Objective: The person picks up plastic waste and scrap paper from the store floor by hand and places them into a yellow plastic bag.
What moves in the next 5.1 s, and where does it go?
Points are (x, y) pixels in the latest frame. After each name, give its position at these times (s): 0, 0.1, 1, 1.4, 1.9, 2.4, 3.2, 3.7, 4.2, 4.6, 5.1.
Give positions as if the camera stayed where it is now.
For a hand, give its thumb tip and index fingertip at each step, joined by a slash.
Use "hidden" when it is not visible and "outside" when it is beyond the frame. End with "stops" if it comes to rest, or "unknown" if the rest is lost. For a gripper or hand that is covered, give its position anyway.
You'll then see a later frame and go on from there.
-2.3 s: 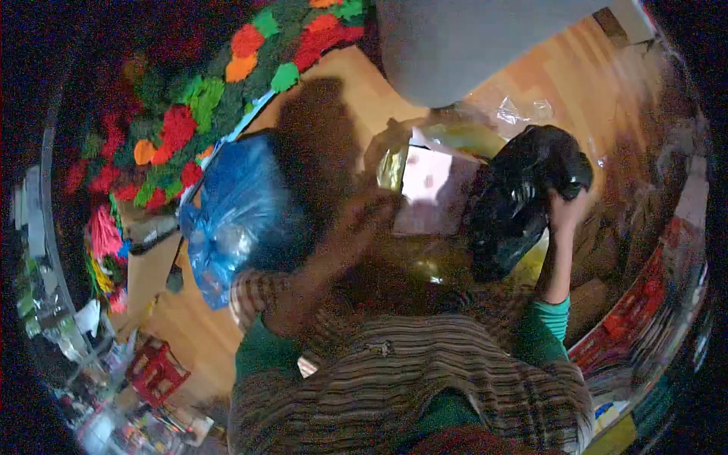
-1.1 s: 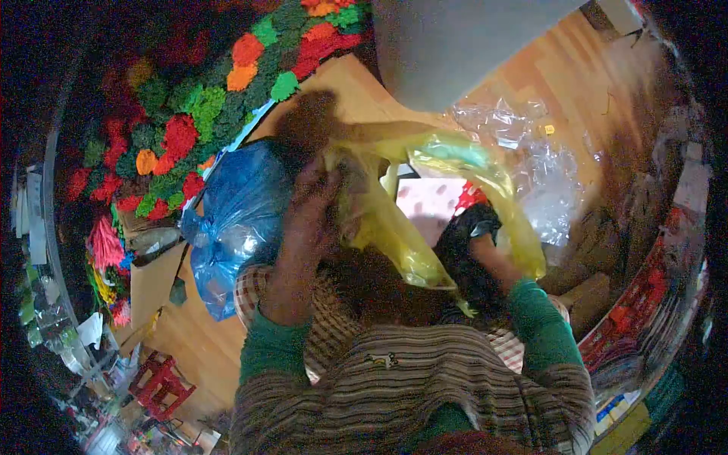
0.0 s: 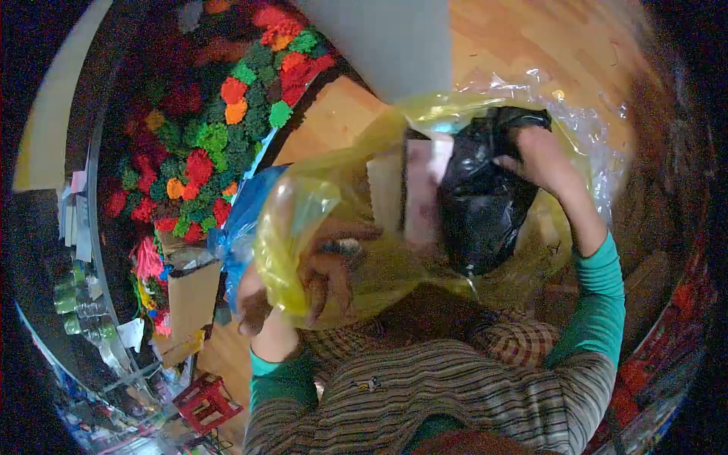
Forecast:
yellow plastic bag: (404, 210) (406, 212) (426, 182) (417, 195) (313, 233) (399, 204) (426, 212) (428, 196) (415, 195) (415, 191) (410, 190)
black plastic bag: (489, 191) (482, 194) (502, 233) stops
large crumpled clear plastic wrap: (591, 154) (591, 154) (591, 154) (563, 170) (446, 145) (421, 220) (405, 217) stops
bunch of clear plastic wrappers: (518, 89) (518, 89) (518, 89) (518, 89) (518, 89) (518, 89) (518, 89) (518, 89) (533, 104) (543, 85) (528, 96)
left hand: (301, 294)/(289, 208) (292, 279)/(281, 191) (193, 201)/(201, 145) (194, 220)/(215, 131) (153, 264)/(189, 165) (157, 258)/(178, 183) (163, 248)/(185, 172) (175, 256)/(184, 186) (183, 253)/(194, 210) (180, 248)/(197, 196) (174, 269)/(192, 211)
right hand: (510, 166)/(520, 149) (481, 166)/(480, 116) (563, 193)/(572, 152) (585, 180)/(592, 163) (420, 162)/(398, 134) (435, 242)/(402, 213) (546, 254)/(551, 235) (601, 115)/(609, 112) (581, 137)/(586, 127) (555, 87)/(566, 66) (535, 112)/(537, 102)

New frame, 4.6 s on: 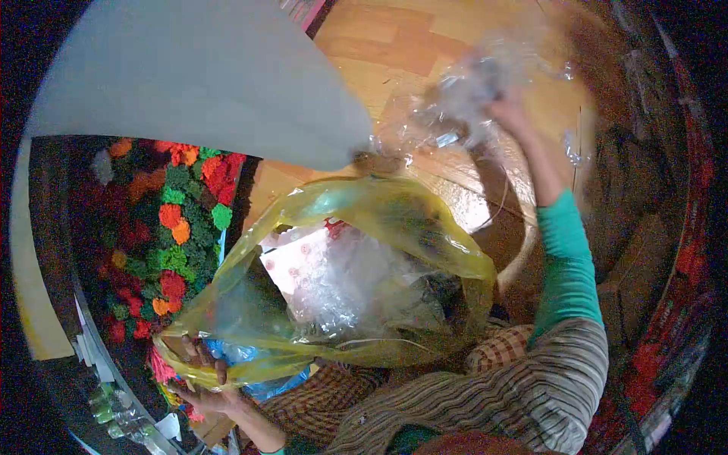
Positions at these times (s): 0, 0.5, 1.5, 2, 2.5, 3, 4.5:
yellow plastic bag: (347, 276) (335, 286) (303, 325) (333, 309) (337, 308) (334, 318) (359, 298)
bunch of clear plastic wrappers: (461, 100) (454, 112) (311, 290) hidden hidden hidden hidden
clear wrapper with pink strip: hidden (511, 151) (511, 151) (511, 151) (512, 159) (316, 144) (436, 242)
left hand: (173, 386)/(169, 343) (175, 402)/(170, 358) (162, 413)/(147, 356) (168, 402)/(160, 349) (167, 400)/(158, 344) stops
right hand: (475, 99)/(481, 66) (464, 131)/(464, 115) (332, 323)/(283, 321) (494, 138)/(489, 84) (515, 154)/(513, 142) (378, 256)/(369, 191) (571, 147)/(580, 133)

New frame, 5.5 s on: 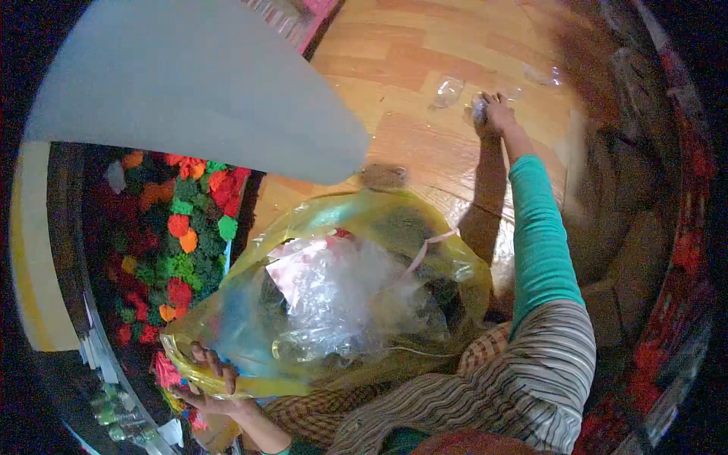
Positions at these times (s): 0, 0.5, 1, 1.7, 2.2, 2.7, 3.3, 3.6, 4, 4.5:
yellow plastic bag: (341, 293) (341, 297) (334, 315) (339, 302) (343, 289) (334, 299) (276, 350) (285, 342) (301, 339) (291, 346)
clear wrapper with pink strip: (427, 248) (427, 248) (427, 248) (427, 248) (427, 248) (427, 248) (427, 248) (427, 248) (427, 248) (411, 250)
small clear plastic scrap: (480, 109) (505, 117) hidden hidden hidden hidden hidden hidden hidden hidden
green starburst cutout: (485, 122) (485, 122) (485, 122) (484, 118) (475, 116) (455, 102) (337, 302) (360, 313) (379, 295) (379, 295)
left hand: (176, 391)/(175, 344) (178, 394)/(177, 353) (178, 397)/(171, 348) (176, 392)/(175, 349) (177, 382)/(180, 337) (177, 394)/(179, 354) (171, 416)/(166, 361) stops
right hand: (485, 120)/(482, 101) (497, 117)/(499, 116) (378, 340)/(361, 329) (481, 120)/(491, 115) (476, 122)/(477, 114) (448, 107)/(450, 101) (346, 316)/(333, 312) (347, 321)/(311, 309) (451, 234)/(446, 223) (433, 238)/(422, 230)

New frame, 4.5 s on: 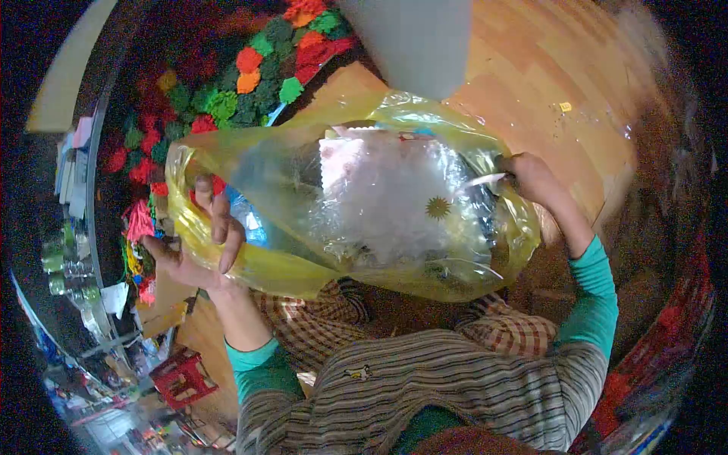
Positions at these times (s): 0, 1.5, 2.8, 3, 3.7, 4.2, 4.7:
yellow plastic bag: (364, 202) (399, 183) (319, 157) (261, 157) (350, 143) (395, 137) (388, 144)
black plastic bag: (480, 205) (506, 138) (418, 164) (341, 152) hidden hidden hidden
large crumpled clear plastic wrap: (392, 205) (374, 170) (343, 157) (328, 159) (361, 153) (366, 143) (366, 143)
clear wrapper with pink strip: (487, 180) (389, 165) hidden hidden (342, 149) (362, 154) (362, 154)
green starburst cutout: (438, 208) (413, 158) (381, 161) (354, 158) hidden hidden hidden
shiny clear plastic scrap: (627, 130) (627, 130) (627, 130) (627, 130) (627, 130) (612, 120) (584, 114)
left hand: (146, 242)/(185, 166) (70, 202)/(97, 127) (123, 165)/(145, 116) (126, 169)/(148, 121) (136, 160)/(163, 118) (224, 92)/(228, 91) (241, 99)/(250, 102)
right hand: (510, 180)/(504, 168) (535, 95)/(530, 82) (539, 220)/(543, 213) (639, 175)/(639, 174) (656, 150)/(656, 146) (616, 134)/(619, 131) (584, 114)/(589, 102)

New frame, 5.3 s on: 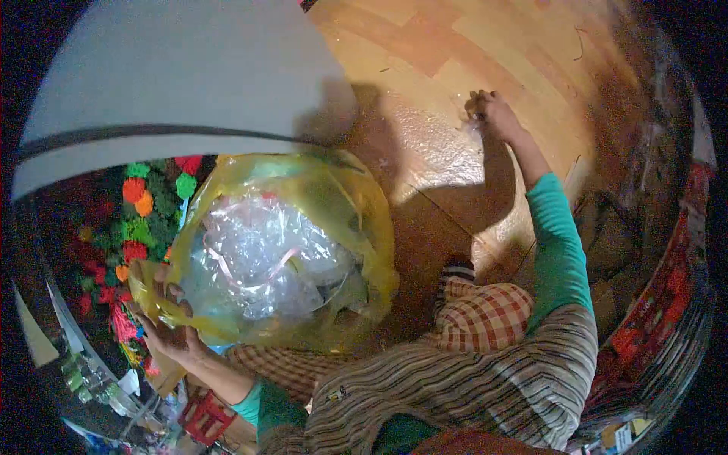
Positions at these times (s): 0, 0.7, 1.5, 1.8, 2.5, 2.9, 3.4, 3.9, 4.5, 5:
yellow plastic bag: (279, 253) (270, 266) (253, 251) (260, 260) (287, 311) (272, 439) outside (254, 431) (270, 416) (267, 410)
clear wrapper with pink strip: (262, 279) (244, 283) hidden hidden hidden hidden hidden hidden hidden hidden
shiny clear plastic scrap: (474, 111) (490, 103) hidden hidden hidden hidden hidden hidden hidden hidden
tied blue plastic bag: (217, 295) (217, 295) (217, 295) (217, 295) (217, 295) (217, 295) (217, 295) (217, 295) (221, 304) (288, 349)
left hand: (162, 323)/(141, 298) (127, 338)/(131, 293) (217, 309)/(204, 270) (201, 329)/(199, 282) (242, 414)/(241, 378) outside outside outside (276, 441)/(278, 439) (264, 429)/(267, 426)
right hand: (481, 111)/(477, 105) (479, 109)/(480, 96) (363, 269)/(332, 243) (402, 265)/(379, 244) (464, 329)/(458, 318) outside outside outside/(222, 454) (216, 326)/(197, 311) (297, 385)/(295, 376)

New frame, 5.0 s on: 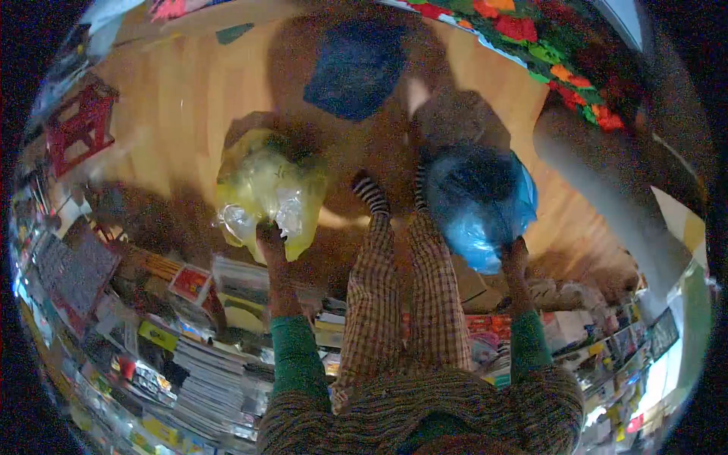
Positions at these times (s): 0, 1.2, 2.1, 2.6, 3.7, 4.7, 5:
yellow plastic bag: (271, 193) (277, 179) (267, 180) (267, 180) (249, 212) (270, 187) (274, 180)
tied blue plastic bag: (480, 205) (458, 256) stops
smaller blue plastic bag: (355, 68) (355, 68) (346, 89) (351, 101) (309, 138) (295, 212) (276, 214)
crumpled clear plastic piece: hidden (452, 133) (425, 124) (392, 117) (357, 187) hidden hidden
left hand: (271, 223)/(268, 219) (297, 230)/(274, 226) (317, 96)/(307, 88) (346, 130)/(337, 123) (246, 220)/(255, 224) (302, 251)/(298, 245) (296, 201)/(287, 197)
right hand: (503, 243)/(510, 239) (431, 142)/(439, 125) (419, 123)/(420, 112) (376, 134)/(377, 125) (336, 169)/(349, 143) (316, 208)/(305, 203) (294, 201)/(279, 191)

